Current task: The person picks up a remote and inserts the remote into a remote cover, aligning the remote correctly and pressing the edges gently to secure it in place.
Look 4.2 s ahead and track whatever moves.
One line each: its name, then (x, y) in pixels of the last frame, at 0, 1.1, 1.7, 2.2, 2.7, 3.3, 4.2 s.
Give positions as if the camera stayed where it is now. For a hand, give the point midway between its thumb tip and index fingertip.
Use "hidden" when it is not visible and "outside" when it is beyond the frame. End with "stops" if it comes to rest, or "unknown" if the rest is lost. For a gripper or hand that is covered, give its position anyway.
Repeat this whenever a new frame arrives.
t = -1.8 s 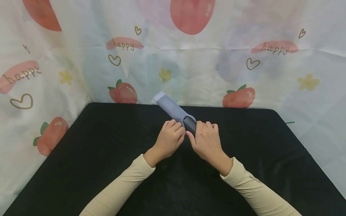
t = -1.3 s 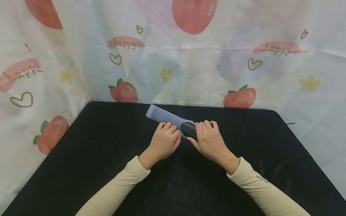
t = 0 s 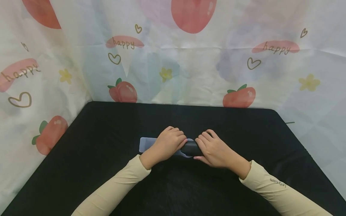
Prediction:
black remote control: (190, 148) (193, 128) (190, 125) (189, 129) (187, 128) (195, 140) (198, 142)
blue silicone remote cover: (167, 147) (173, 118) (173, 114) (171, 117) (169, 120) (173, 136) (176, 138)
left hand: (192, 141) (186, 132) (187, 129) (189, 136) (185, 136) (163, 129) (165, 132)
right hand: (201, 149) (204, 130) (202, 128) (199, 133) (199, 132) (208, 141) (211, 143)

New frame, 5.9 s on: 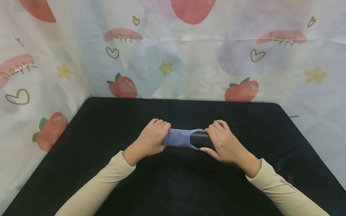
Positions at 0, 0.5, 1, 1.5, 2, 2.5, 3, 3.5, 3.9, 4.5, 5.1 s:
black remote control: (195, 139) (196, 130) (198, 128) (198, 129) (199, 131) (198, 148) (196, 147) (196, 140) (195, 141) (191, 141) (191, 145)

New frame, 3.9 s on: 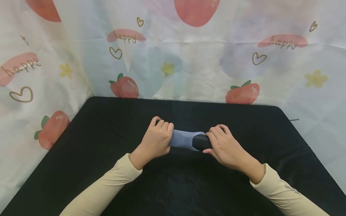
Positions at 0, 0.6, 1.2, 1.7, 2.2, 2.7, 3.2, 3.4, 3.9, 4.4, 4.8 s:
black remote control: (196, 142) (193, 142) (193, 146) (193, 144) (189, 142) (184, 135) (184, 137) (186, 135) (186, 136) (186, 135) (184, 138)
blue silicone remote cover: (177, 139) (175, 140) (175, 140) (174, 141) (171, 137) (168, 132) (170, 135) (172, 134) (173, 132) (173, 133) (171, 136)
right hand: (211, 142) (207, 143) (205, 139) (209, 135) (210, 135) (207, 141) (203, 142) (206, 140) (206, 142) (206, 143) (205, 147)

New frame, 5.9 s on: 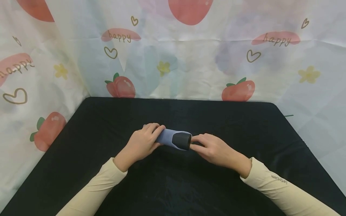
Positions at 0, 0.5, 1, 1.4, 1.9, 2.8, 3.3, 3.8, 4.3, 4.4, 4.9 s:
black remote control: (178, 140) (180, 140) (179, 141) (181, 141) (182, 144) (185, 142) (187, 145) (188, 135) (191, 135) (193, 132) (197, 120)
blue silicone remote cover: (165, 137) (166, 136) (164, 138) (166, 139) (168, 141) (170, 141) (173, 142) (172, 134) (175, 135) (177, 131) (181, 120)
left hand: (169, 135) (168, 135) (168, 138) (170, 139) (171, 140) (175, 140) (179, 140) (178, 133) (178, 132) (174, 129) (167, 120)
right hand: (198, 147) (205, 144) (203, 142) (201, 145) (202, 147) (204, 146) (201, 147) (197, 132) (199, 133) (202, 131) (205, 121)

